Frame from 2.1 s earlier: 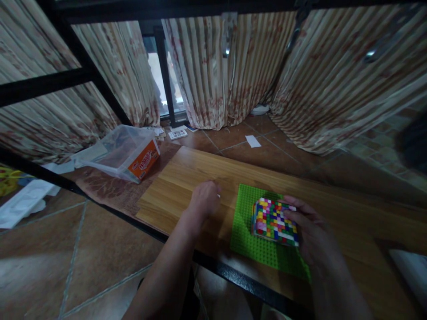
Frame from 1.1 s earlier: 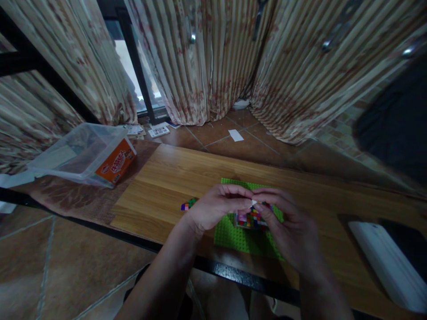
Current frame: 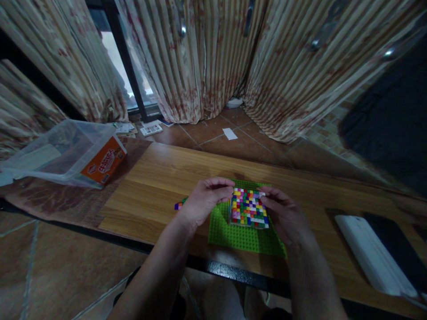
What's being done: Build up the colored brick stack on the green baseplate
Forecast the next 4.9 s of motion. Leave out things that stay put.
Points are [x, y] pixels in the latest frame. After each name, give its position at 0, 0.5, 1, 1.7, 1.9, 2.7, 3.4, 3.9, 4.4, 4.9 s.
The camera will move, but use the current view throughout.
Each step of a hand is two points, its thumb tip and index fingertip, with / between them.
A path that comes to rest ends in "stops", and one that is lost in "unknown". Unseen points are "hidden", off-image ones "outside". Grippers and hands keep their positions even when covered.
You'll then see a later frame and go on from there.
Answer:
small white brick: hidden hidden [238, 193] [249, 199] [271, 192] [263, 195] stops
left hand: [237, 192]/[235, 187] [242, 193]/[239, 189] [243, 196]/[240, 189] [249, 202]/[247, 187] [241, 195]/[240, 187] [235, 195]/[237, 191] [236, 196]/[238, 192] [180, 216]/[181, 201] [189, 206]/[193, 201] [203, 200]/[205, 193]
right hand: [260, 197]/[262, 190] [259, 197]/[260, 190] [256, 196]/[255, 190] [254, 199]/[248, 199] [274, 195]/[270, 194] [263, 197]/[266, 195] [261, 197]/[260, 193] [277, 196]/[275, 192] [272, 196]/[270, 193] [273, 196]/[270, 192]

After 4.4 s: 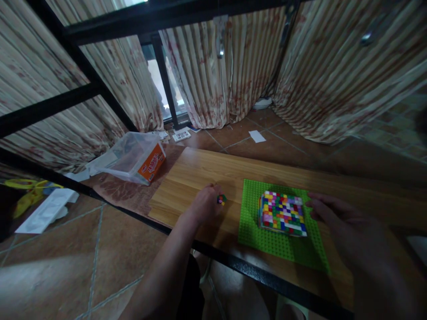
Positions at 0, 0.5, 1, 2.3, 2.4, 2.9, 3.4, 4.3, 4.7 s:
small purple brick: hidden hidden [287, 205] [266, 199] [266, 199] [266, 198] hidden hidden hidden
left hand: [219, 204]/[223, 200] [233, 200]/[235, 194] [281, 207]/[282, 191] [265, 206]/[270, 204] [264, 206]/[269, 204] [266, 207]/[270, 209] [265, 205]/[269, 205] [268, 196]/[271, 186] [259, 193]/[262, 191]
right hand: [311, 201]/[308, 198] [313, 200]/[309, 197] [289, 211]/[279, 199] [271, 199]/[270, 198] [271, 200]/[270, 199] [273, 204]/[268, 199] [280, 209]/[266, 198] [265, 203]/[261, 194] [290, 201]/[286, 197]

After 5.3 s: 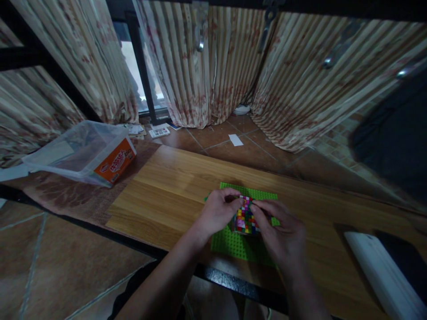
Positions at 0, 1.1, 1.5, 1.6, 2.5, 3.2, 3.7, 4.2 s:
small yellow brick: hidden hidden hidden hidden [213, 211] [213, 211] [215, 211] [237, 203]
left hand: [245, 201]/[246, 202] [238, 203]/[246, 200] [238, 204]/[246, 201] [239, 206]/[247, 201] [204, 200]/[210, 203] [205, 209]/[214, 214] [208, 212]/[217, 217] [237, 205]/[239, 207]
right hand: [254, 209]/[251, 205] [250, 206]/[245, 206] [249, 203]/[247, 202] [250, 204]/[247, 202] [247, 203]/[248, 206] [247, 202]/[246, 206] [255, 201]/[255, 203] [248, 208]/[245, 203]

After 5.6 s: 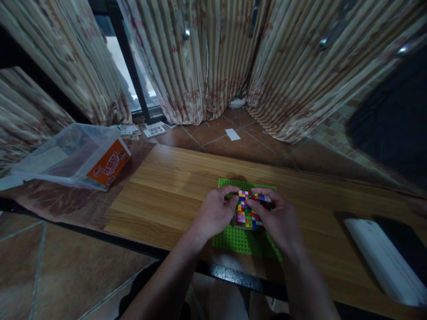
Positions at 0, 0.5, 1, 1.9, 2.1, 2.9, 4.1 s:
small blue brick: hidden hidden hidden hidden hidden [239, 196] [250, 199]
left hand: [237, 197]/[243, 192] [229, 194]/[236, 189] [204, 199]/[209, 196] [215, 194]/[220, 196] [221, 188]/[223, 186] [236, 187]/[241, 187] [227, 190]/[233, 186]
right hand: [248, 199]/[250, 193] [247, 200]/[248, 192] [255, 197]/[255, 191] [260, 197]/[258, 191] [263, 196]/[262, 191] [242, 201]/[238, 194] [252, 199]/[251, 200]

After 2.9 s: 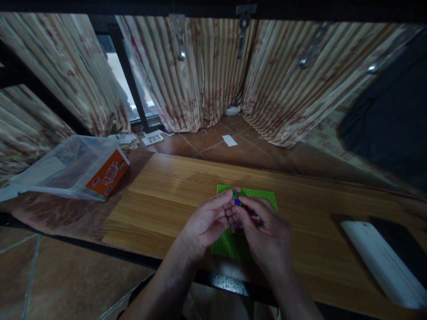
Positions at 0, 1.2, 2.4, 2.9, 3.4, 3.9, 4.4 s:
small blue brick: [237, 202] [248, 205] hidden hidden hidden hidden hidden
small purple brick: hidden [220, 205] [223, 206] [225, 201] [232, 204] [243, 199] [247, 199]
small orange brick: hidden hidden hidden [229, 197] [234, 198] [239, 199] [242, 202]
left hand: [234, 193]/[239, 193] [225, 196]/[231, 192] [229, 198]/[234, 193] [227, 198]/[233, 189] [234, 202]/[241, 192] [243, 206]/[244, 202] [242, 202]/[244, 205]
right hand: [240, 207]/[235, 201] [250, 205]/[249, 206] [248, 201]/[249, 198] [254, 202]/[251, 198] [234, 208]/[231, 201] [245, 205]/[241, 198] [252, 204]/[247, 199]

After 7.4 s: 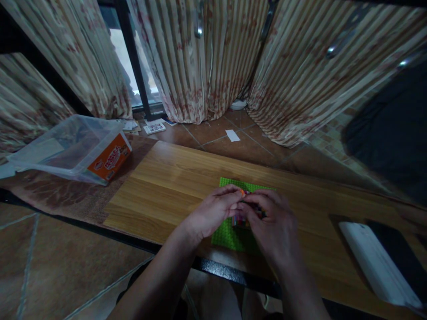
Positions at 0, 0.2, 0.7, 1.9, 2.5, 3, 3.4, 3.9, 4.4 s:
small orange brick: [242, 193] [242, 193] [236, 190] hidden hidden [252, 196] [257, 195] [263, 202] [262, 199]
small green brick: hidden hidden hidden hidden hidden [248, 195] [247, 192] [237, 188] [237, 190]
left hand: [247, 195]/[244, 196] [244, 194]/[243, 194] [238, 192]/[237, 195] [240, 195]/[241, 197] [245, 197]/[247, 195] [250, 200]/[253, 199] [246, 194]/[248, 195] [238, 190]/[240, 190] [237, 192]/[240, 190]
right hand: [243, 202]/[242, 202] [252, 200]/[250, 200] [264, 201]/[262, 202] [256, 200]/[259, 194] [260, 198]/[257, 191] [255, 198]/[250, 197] [263, 198]/[257, 195] [267, 202]/[262, 204] [261, 200]/[265, 199]

